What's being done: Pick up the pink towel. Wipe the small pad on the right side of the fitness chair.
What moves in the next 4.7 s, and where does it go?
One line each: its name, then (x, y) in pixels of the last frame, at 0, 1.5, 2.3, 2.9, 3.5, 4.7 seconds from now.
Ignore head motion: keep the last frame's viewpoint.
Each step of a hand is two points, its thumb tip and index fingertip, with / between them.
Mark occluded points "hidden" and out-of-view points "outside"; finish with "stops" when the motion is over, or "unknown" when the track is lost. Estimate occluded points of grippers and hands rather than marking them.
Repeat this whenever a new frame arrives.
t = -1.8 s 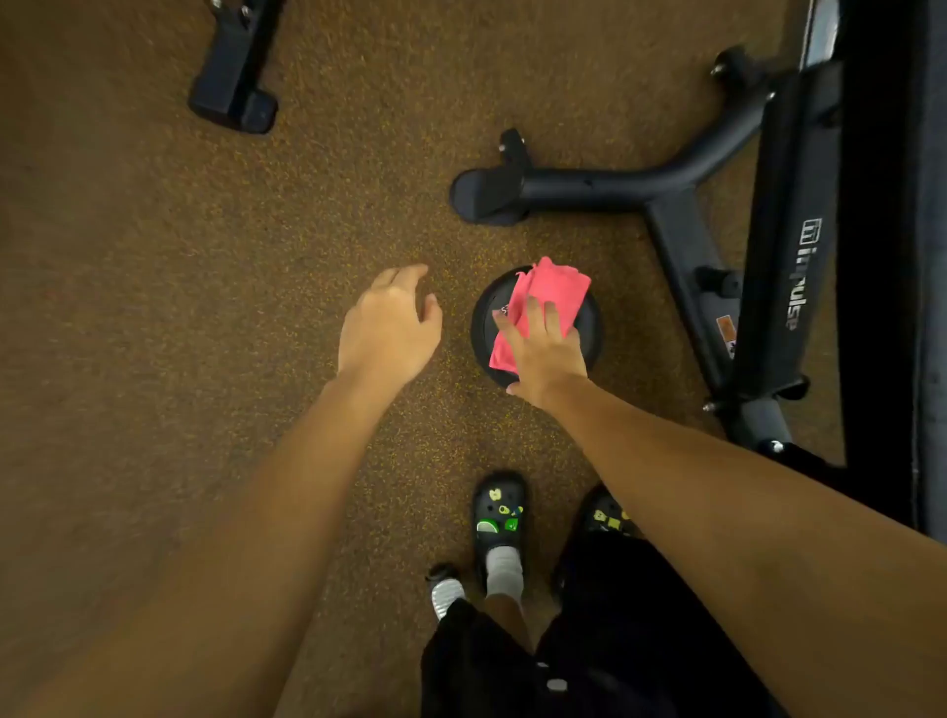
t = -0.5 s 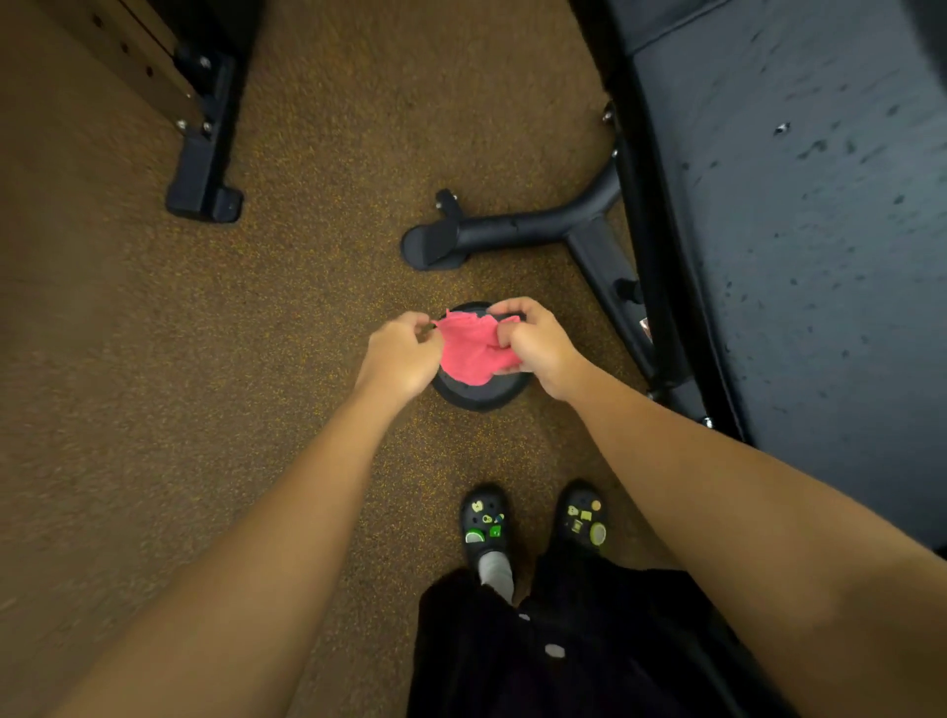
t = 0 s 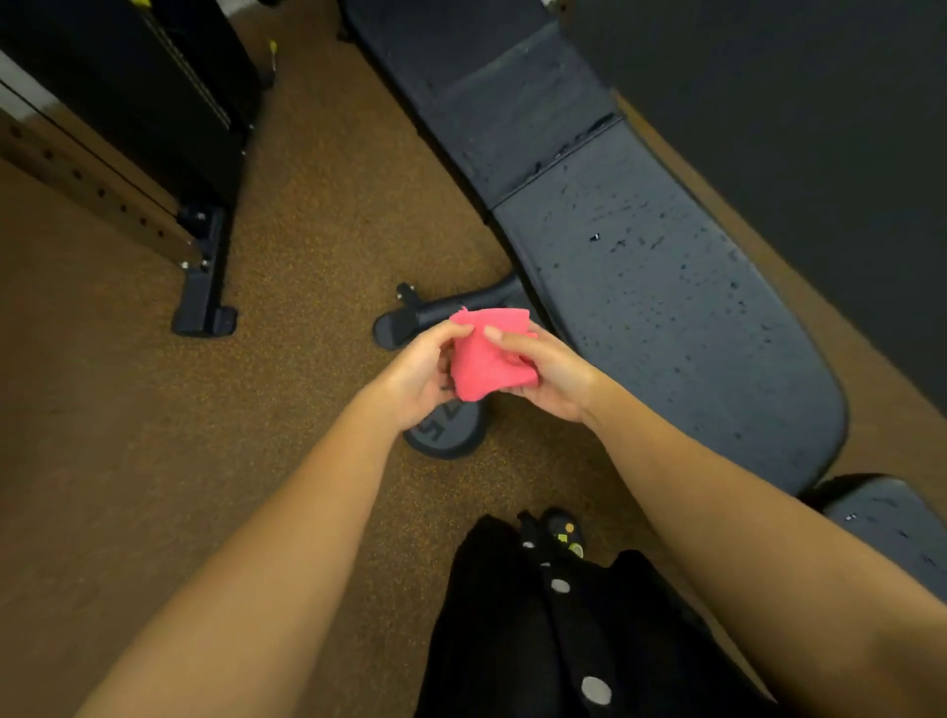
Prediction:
pink towel: (491, 354) (945, 550) outside outside (936, 527) (870, 483)
left hand: (476, 329)/(481, 330) outside (940, 472)/(916, 465) (879, 485)/(859, 470) (864, 506)/(859, 462) (786, 497)/(778, 460)
right hand: (483, 333)/(468, 319) outside outside outside outside (882, 499)/(900, 476)

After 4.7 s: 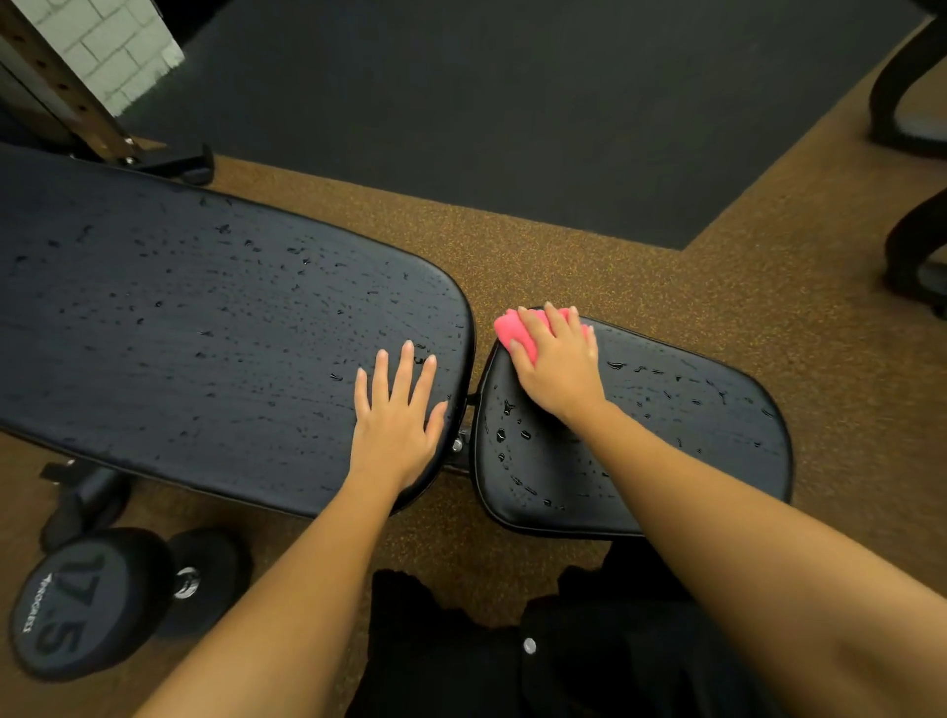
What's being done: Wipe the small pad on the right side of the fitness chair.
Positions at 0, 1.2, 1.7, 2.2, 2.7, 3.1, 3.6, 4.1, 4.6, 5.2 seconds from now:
pink towel: (530, 330) (530, 319) (501, 372) (510, 392) (500, 435) (504, 483) (507, 501) (513, 488) (554, 469) (573, 473)
right hand: (515, 338)/(523, 306) (521, 321)/(536, 290) (499, 375)/(498, 340) (514, 406)/(502, 368) (505, 449)/(487, 408) (508, 506)/(481, 462) (503, 529)/(483, 481) (511, 510)/(491, 462) (554, 492)/(537, 446) (575, 497)/(555, 448)

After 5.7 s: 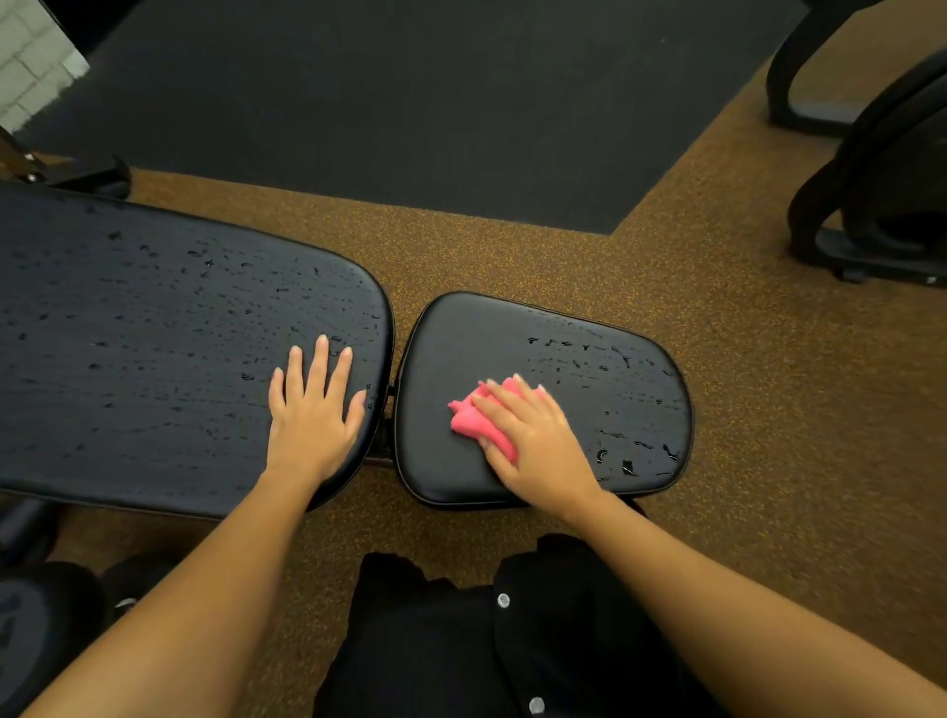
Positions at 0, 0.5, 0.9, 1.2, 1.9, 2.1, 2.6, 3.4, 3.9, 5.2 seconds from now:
pink towel: (487, 417) (546, 367) (525, 350) (533, 378) (546, 369) (544, 326) (556, 358) (547, 335) (565, 343) (602, 338)
left hand: (358, 396)/(340, 365) (497, 358)/(483, 347) (543, 351)/(503, 294) (558, 391)/(546, 360) (570, 376)/(559, 338) (564, 328)/(555, 295) (578, 367)/(567, 327) (560, 344)/(552, 306) (585, 348)/(573, 308) (513, 361)/(497, 322)
right hand: (483, 438)/(476, 398) (565, 342)/(559, 353) (581, 335)/(561, 328) (633, 347)/(650, 323) (631, 352)/(649, 329) (631, 351)/(648, 329) (630, 352)/(647, 330) (632, 348)/(649, 324) (631, 349)/(646, 325) (575, 338)/(586, 311)

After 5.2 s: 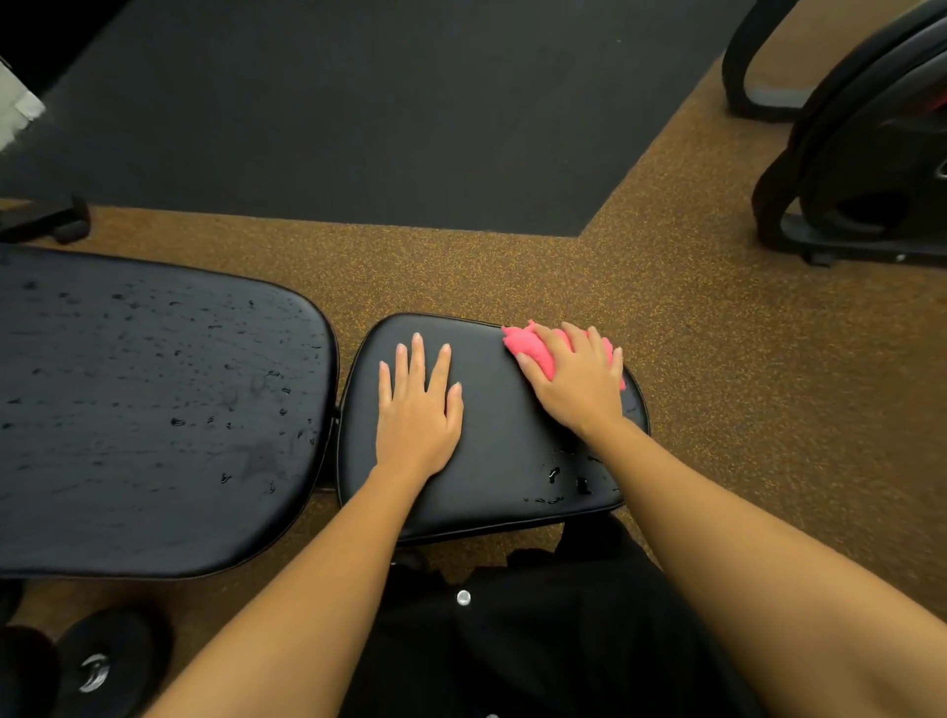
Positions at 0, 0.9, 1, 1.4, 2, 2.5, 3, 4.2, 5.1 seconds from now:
pink towel: (550, 351) (556, 387) (571, 375) (536, 416) (579, 442) (537, 476) (594, 456) (418, 369) (423, 386)
left hand: (456, 384)/(441, 343) (454, 386)/(440, 346) (454, 385)/(440, 345) (454, 385)/(439, 348) (452, 386)/(440, 346) (454, 386)/(440, 348) (454, 385)/(441, 348) (213, 419)/(195, 384) (216, 426)/(197, 389)
right hand: (521, 353)/(534, 324) (541, 404)/(541, 369) (558, 383)/(562, 351) (522, 434)/(518, 391) (561, 455)/(566, 411) (510, 490)/(522, 439) (559, 454)/(585, 421) (421, 374)/(419, 338) (408, 391)/(402, 355)

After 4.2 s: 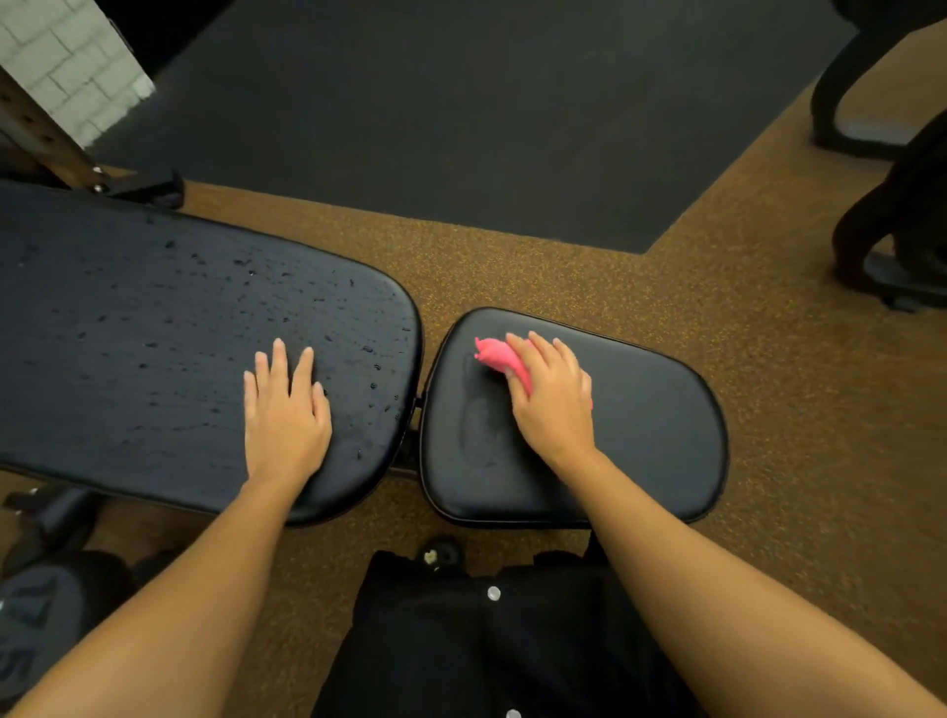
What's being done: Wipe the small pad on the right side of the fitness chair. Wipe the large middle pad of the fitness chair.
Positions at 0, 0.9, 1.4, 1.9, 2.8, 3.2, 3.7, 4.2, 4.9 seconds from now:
pink towel: (506, 361) (506, 378) (446, 398) (396, 401) (255, 434) (234, 415) (309, 420) (304, 435) (288, 405)
left hand: (312, 384)/(298, 350) (313, 391)/(300, 355) (315, 393)/(301, 356) (290, 378)/(287, 346) (241, 368)/(255, 387) (257, 435)/(225, 405) (333, 443)/(334, 406) (325, 464)/(324, 425) (292, 425)/(290, 398)
right hand: (510, 366)/(510, 332) (492, 382)/(488, 347) (433, 415)/(416, 379) (394, 376)/(388, 368) (353, 359)/(321, 365) (398, 346)/(387, 344) (374, 346)/(373, 317) (368, 356)/(365, 327) (372, 351)/(366, 327)

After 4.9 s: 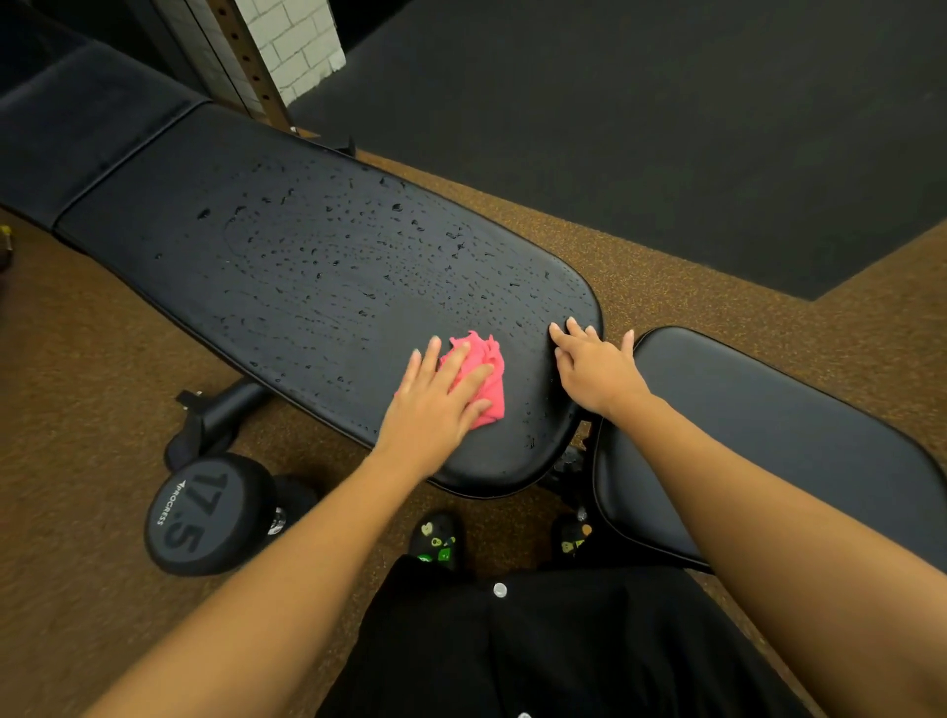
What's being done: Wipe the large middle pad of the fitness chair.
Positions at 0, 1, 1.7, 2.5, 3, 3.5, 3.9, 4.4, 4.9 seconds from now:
pink towel: (473, 379) (456, 395) (413, 372) (501, 366) (532, 371) (538, 375) (540, 383) (583, 365) (560, 313)
left hand: (479, 399)/(472, 372) (465, 426)/(453, 385) (430, 400)/(412, 359) (512, 394)/(497, 361) (540, 404)/(528, 375) (542, 415)/(535, 370) (522, 344)/(525, 356) (515, 356)/(520, 346) (430, 339)/(417, 318)
right hand: (562, 345)/(554, 320) (551, 358)/(556, 322) (556, 350)/(554, 322) (557, 349)/(556, 322) (557, 351)/(555, 324) (555, 345)/(555, 325) (566, 346)/(571, 323) (568, 334)/(604, 309) (535, 316)/(578, 286)

